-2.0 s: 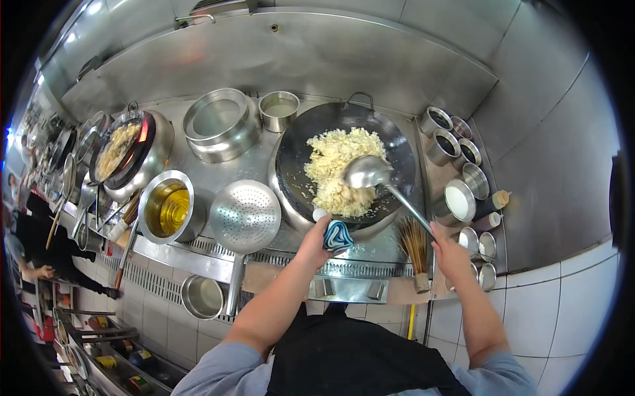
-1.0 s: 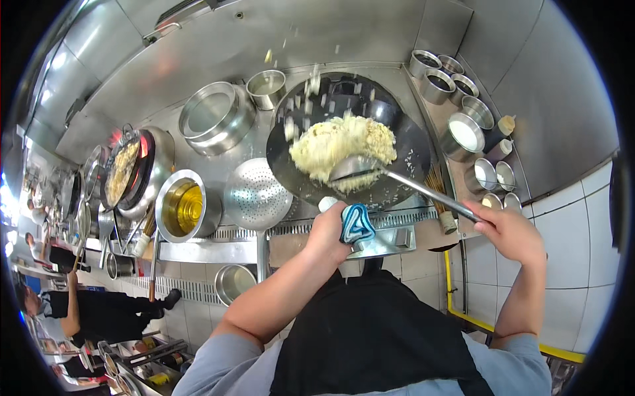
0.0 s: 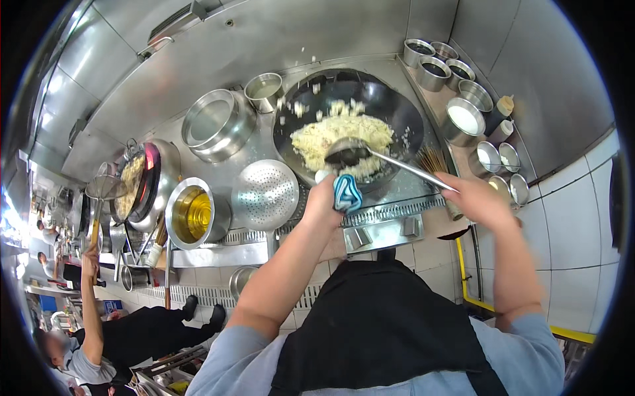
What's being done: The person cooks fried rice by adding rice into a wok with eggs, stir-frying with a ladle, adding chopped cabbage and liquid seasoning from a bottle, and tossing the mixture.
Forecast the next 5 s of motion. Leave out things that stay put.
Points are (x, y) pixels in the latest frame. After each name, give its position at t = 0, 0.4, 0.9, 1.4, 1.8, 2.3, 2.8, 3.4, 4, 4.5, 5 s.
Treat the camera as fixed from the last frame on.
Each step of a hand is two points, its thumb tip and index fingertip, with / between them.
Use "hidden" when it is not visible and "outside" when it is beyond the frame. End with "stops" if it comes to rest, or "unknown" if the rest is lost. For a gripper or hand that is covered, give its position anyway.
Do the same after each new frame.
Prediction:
black wok: (347, 131) (344, 128) (342, 113) (339, 113) (341, 113) (339, 116) (346, 112) (349, 126) (342, 135) (339, 122) (328, 137)
steel ladle with wooden grip: (387, 160) (411, 113) (373, 124) (372, 115) (380, 120) (386, 100) (412, 128) (387, 146) (400, 185) (395, 133) (390, 153)
folded blue and white towel: (345, 193) (350, 184) (358, 179) (354, 192) (360, 186) (358, 182) (356, 181) (361, 198) (357, 203) (346, 184) (326, 275)
left hand: (336, 184)/(344, 188) (340, 171)/(347, 174) (349, 157)/(357, 164) (332, 167)/(356, 177) (338, 163)/(359, 174) (346, 163)/(356, 169) (344, 164)/(351, 168) (347, 187)/(351, 186) (339, 184)/(348, 183) (335, 171)/(342, 173) (324, 247)/(334, 254)
right hand: (448, 195)/(441, 178) (454, 203)/(454, 166) (401, 153)/(397, 134) (398, 155)/(394, 129) (408, 164)/(401, 136) (411, 136)/(406, 107) (448, 185)/(438, 154) (438, 187)/(428, 165) (460, 216)/(449, 192) (450, 195)/(446, 165) (394, 220)/(395, 213)

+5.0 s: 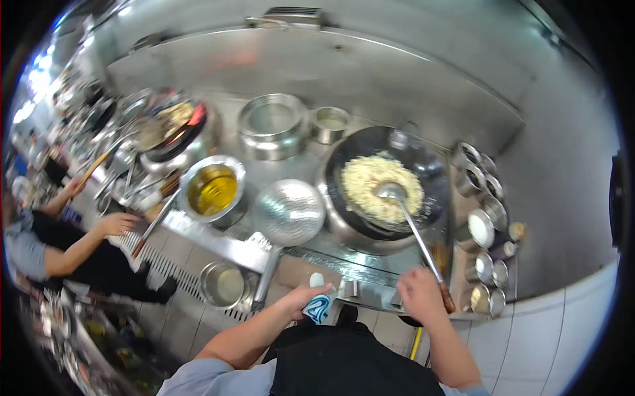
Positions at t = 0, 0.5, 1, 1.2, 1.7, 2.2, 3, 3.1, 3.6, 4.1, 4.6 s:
folded blue and white towel: (317, 306) (287, 386) outside outside outside outside outside outside outside outside outside
small steel bowl: hidden outside outside outside outside outside (391, 188) (406, 199) (441, 171) outside hidden
left hand: (330, 281)/(333, 291) (289, 369)/(281, 362) outside outside outside outside outside outside outside outside outside
right hand: (401, 286)/(404, 282) (363, 311)/(365, 311) (355, 305)/(350, 295) (322, 338)/(314, 328) outside outside (403, 190)/(389, 199) (415, 187)/(403, 194) (441, 158)/(434, 153) outside outside

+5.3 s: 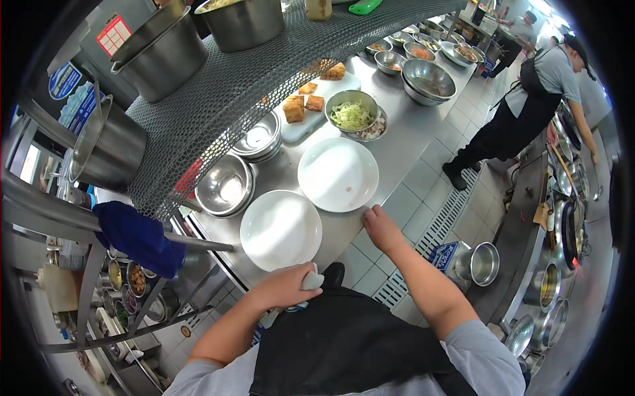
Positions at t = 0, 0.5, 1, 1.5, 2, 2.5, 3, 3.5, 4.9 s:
folded blue and white towel: (308, 289) (303, 284) (300, 278) (297, 272) (369, 265) (435, 339) (466, 366) (466, 365) (496, 338)
left hand: (321, 291)/(311, 276) (316, 287)/(305, 273) (313, 283)/(301, 265) (309, 277)/(296, 260) (385, 270)/(386, 250) (438, 344)/(445, 331) (472, 369)/(479, 359) (465, 373)/(473, 358) (497, 347)/(499, 340)
right hand: (365, 222)/(368, 217) (383, 201)/(383, 197) (341, 202)/(346, 202) (331, 208)/(345, 208) (415, 299)/(411, 309) outside outside unknown

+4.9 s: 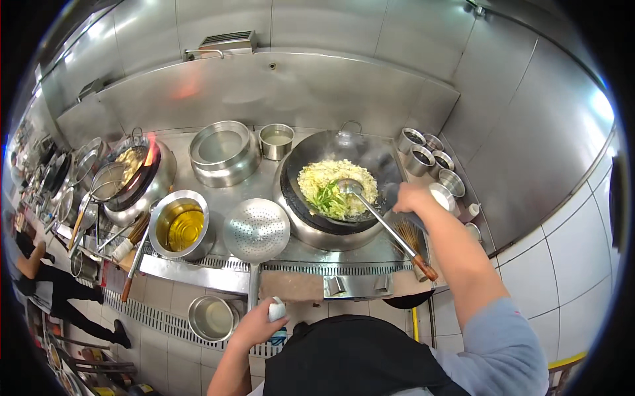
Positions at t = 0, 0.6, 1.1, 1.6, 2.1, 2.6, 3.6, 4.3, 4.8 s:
steel ladle with wooden grip: (384, 224) (384, 224) (384, 224) (384, 224) (378, 212) (400, 214) (206, 241) (378, 183) (393, 219)
folded blue and white towel: (278, 325) (296, 325) (335, 323) (350, 328) (333, 263) (317, 297) (292, 351) (320, 296) (337, 233)
dark sauce squeeze bottle with tan cap: (399, 203) (445, 222) (497, 175) (472, 191) (469, 199) stops
left hand: (287, 319)/(276, 309) (308, 319)/(295, 309) (346, 316)/(328, 307) (360, 317)/(339, 311) (318, 240)/(331, 248) (312, 270)/(322, 279) (286, 329)/(294, 330) (309, 270)/(320, 276) (330, 216)/(338, 222)
right hand: (399, 213)/(404, 200) (430, 218)/(431, 206) (488, 167)/(493, 163) (465, 189)/(476, 184) (402, 243)/(402, 224) (424, 249)/(424, 231) (211, 248)/(213, 250) (383, 211)/(385, 192) (429, 260)/(426, 241)

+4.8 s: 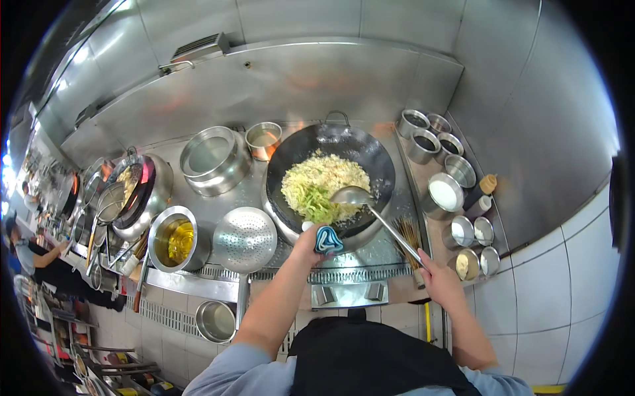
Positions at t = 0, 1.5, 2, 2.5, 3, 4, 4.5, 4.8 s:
black wok: (330, 178) (333, 199) (337, 185) (331, 191) (336, 197) (326, 231) (329, 205) (328, 182)
steel ladle with wooden grip: (385, 225) (371, 247) (376, 238) (367, 232) (367, 222) (371, 237) (376, 247) (389, 189)
folded blue and white towel: (326, 239) (333, 267) (325, 243) (335, 251) (332, 262) (320, 313) (327, 282) (333, 246)
left hand: (318, 221)/(328, 227) (322, 251)/(329, 252) (313, 227)/(322, 233) (325, 242)/(332, 243) (321, 250)/(327, 251) (318, 287)/(321, 284) (320, 261)/(325, 259) (328, 223)/(336, 236)
right hand: (425, 272)/(423, 250) (427, 280)/(419, 259) (419, 277)/(415, 256) (413, 271)/(409, 250) (407, 262)/(404, 243) (416, 265)/(412, 246) (420, 275)/(402, 264) (411, 151)/(417, 163)

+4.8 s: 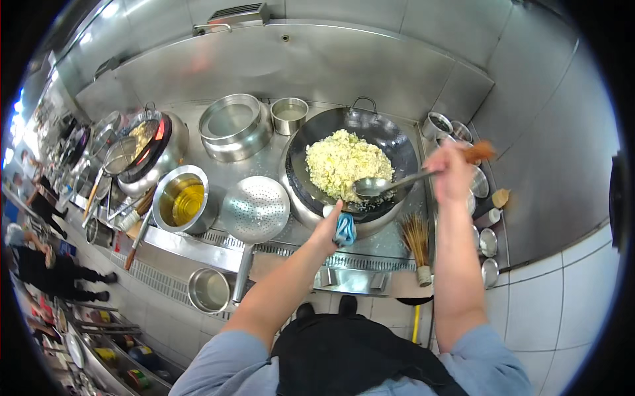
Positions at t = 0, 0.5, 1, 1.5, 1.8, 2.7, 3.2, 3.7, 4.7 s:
black wok: (353, 160) (343, 155) (343, 155) (343, 155) (343, 155) (355, 153) (361, 167) (356, 180) (360, 189)
steel ladle with wooden grip: (412, 178) (375, 142) (365, 120) (369, 146) (396, 153) (388, 124) (374, 148) (382, 153) (405, 124)
folded blue and white towel: (343, 229) (331, 290) (321, 294) (328, 286) (334, 245) (343, 226) (353, 231) (338, 251) (341, 275)
left hand: (341, 205)/(348, 219) (333, 271)/(338, 277) (328, 270)/(334, 275) (331, 262)/(337, 269) (325, 220)/(341, 234) (338, 208)/(342, 212) (342, 224)/(349, 227) (329, 237)/(334, 238) (334, 251)/(336, 247)
right hand: (440, 144)/(443, 157) (383, 92)/(393, 103) (367, 82)/(375, 90) (382, 103)/(389, 115) (430, 112)/(432, 122) (387, 64)/(396, 72) (383, 79)/(386, 85) (385, 99)/(393, 114) (426, 39)/(433, 53)

